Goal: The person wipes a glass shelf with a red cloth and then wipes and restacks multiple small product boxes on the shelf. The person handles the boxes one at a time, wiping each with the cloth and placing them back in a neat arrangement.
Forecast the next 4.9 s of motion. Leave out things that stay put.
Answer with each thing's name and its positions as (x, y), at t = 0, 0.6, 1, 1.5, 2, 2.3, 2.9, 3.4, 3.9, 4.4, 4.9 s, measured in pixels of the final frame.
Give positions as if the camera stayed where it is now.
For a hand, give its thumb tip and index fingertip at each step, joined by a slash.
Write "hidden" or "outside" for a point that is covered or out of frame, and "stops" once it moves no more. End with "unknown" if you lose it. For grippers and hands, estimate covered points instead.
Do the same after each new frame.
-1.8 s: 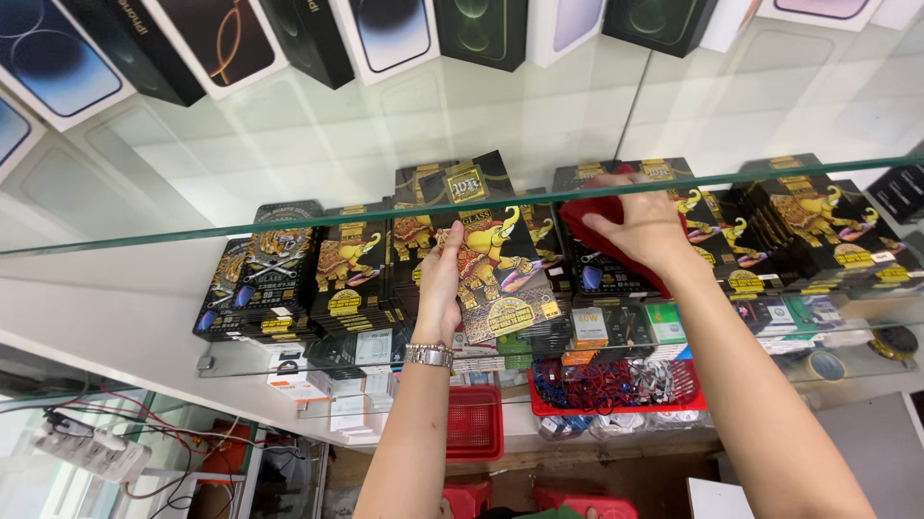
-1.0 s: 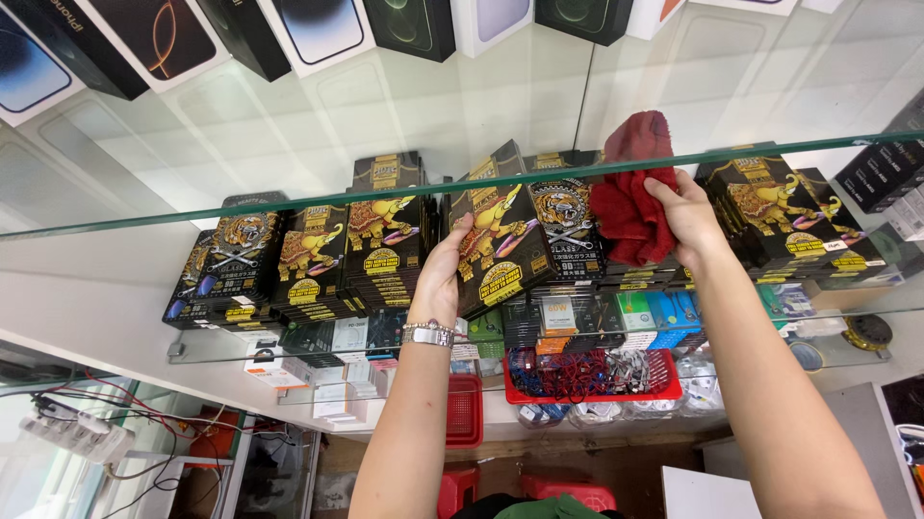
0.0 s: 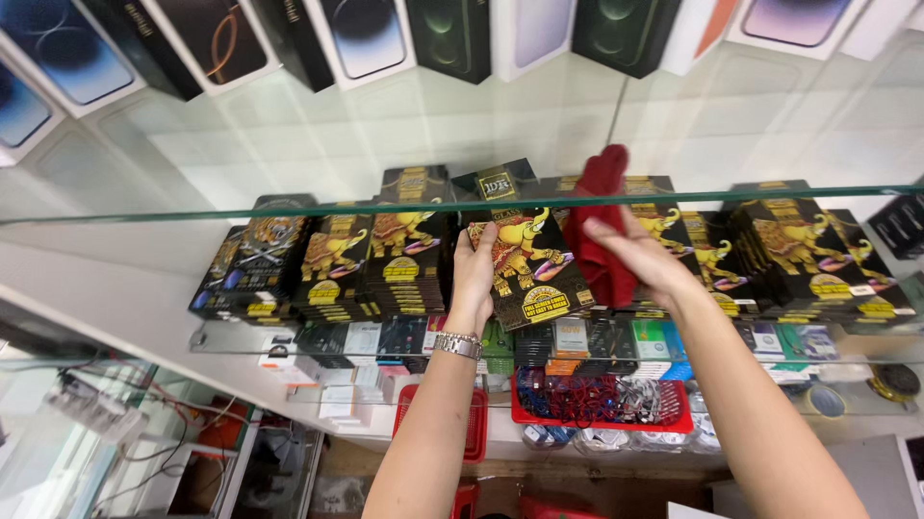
red cloth: (602, 216) (721, 231) (747, 201) (576, 251) (655, 157) (637, 242) (576, 205) (504, 256) stops
black and gold elephant box: (523, 248) (663, 245) (576, 231) stops
black tiger-print box: (580, 251) (580, 251) (580, 251) (585, 186) (589, 262) (583, 223) (452, 226) (413, 231) (278, 234) (277, 233) (250, 241)
left hand: (491, 225)/(495, 225) (634, 239)/(633, 234) (561, 246)/(533, 239) (536, 217)/(557, 210) (562, 252)/(554, 244) (575, 238)/(516, 223) (454, 226)/(423, 228) (405, 234)/(395, 232) (256, 241)/(255, 229) (256, 239)/(258, 227) (215, 244)/(210, 240)
right hand: (582, 232)/(592, 204) (698, 252)/(725, 222) (738, 204)/(763, 177) (571, 282)/(571, 237) (662, 149)/(672, 130) (645, 201)/(605, 198) (559, 194)/(569, 182) (458, 227)/(467, 218) (314, 247)/(323, 226) (308, 248)/(322, 229) (307, 241)/(322, 229)

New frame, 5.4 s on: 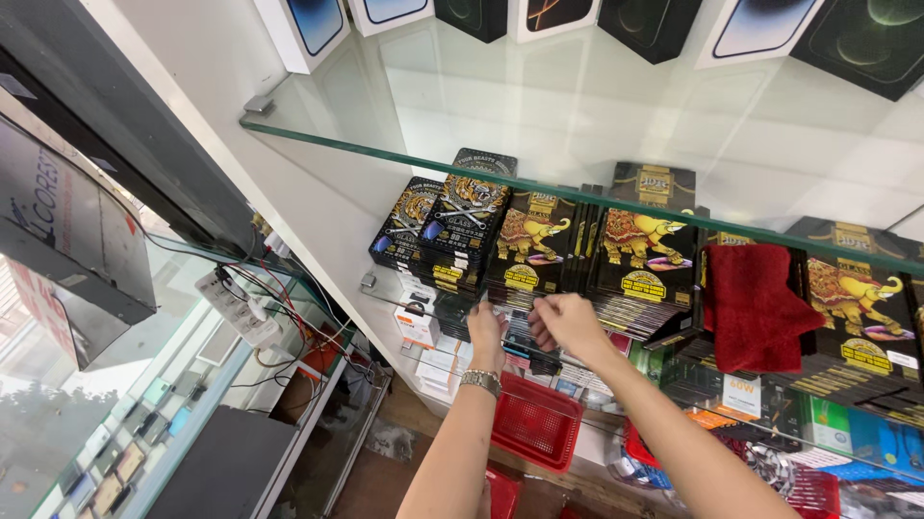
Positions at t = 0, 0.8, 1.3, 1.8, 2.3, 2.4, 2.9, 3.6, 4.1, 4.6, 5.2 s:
red cloth: (755, 306) (755, 306) (755, 306) (755, 306) (755, 306) (755, 306) (755, 306) (755, 306) (755, 306) (750, 308) (548, 263)
stack of black and gold elephant boxes: (530, 245) (530, 245) (524, 246) (517, 260) (521, 240) (538, 237) (727, 248) outside outside outside outside
left hand: (489, 300)/(496, 298) (499, 257)/(506, 259) (501, 265)/(506, 279) (488, 302)/(503, 301) (485, 304)/(470, 300) (442, 314)/(483, 281) (709, 251)/(690, 239) outside outside/(900, 262) (742, 260)/(745, 256) (488, 226)/(514, 230)
right hand: (539, 303)/(534, 320) (534, 347)/(551, 317) (544, 333)/(544, 322) (562, 300)/(537, 307) (560, 272)/(538, 266) (580, 265)/(553, 260) (828, 298)/(769, 287) outside outside (735, 317)/(773, 255) (576, 272)/(576, 237)

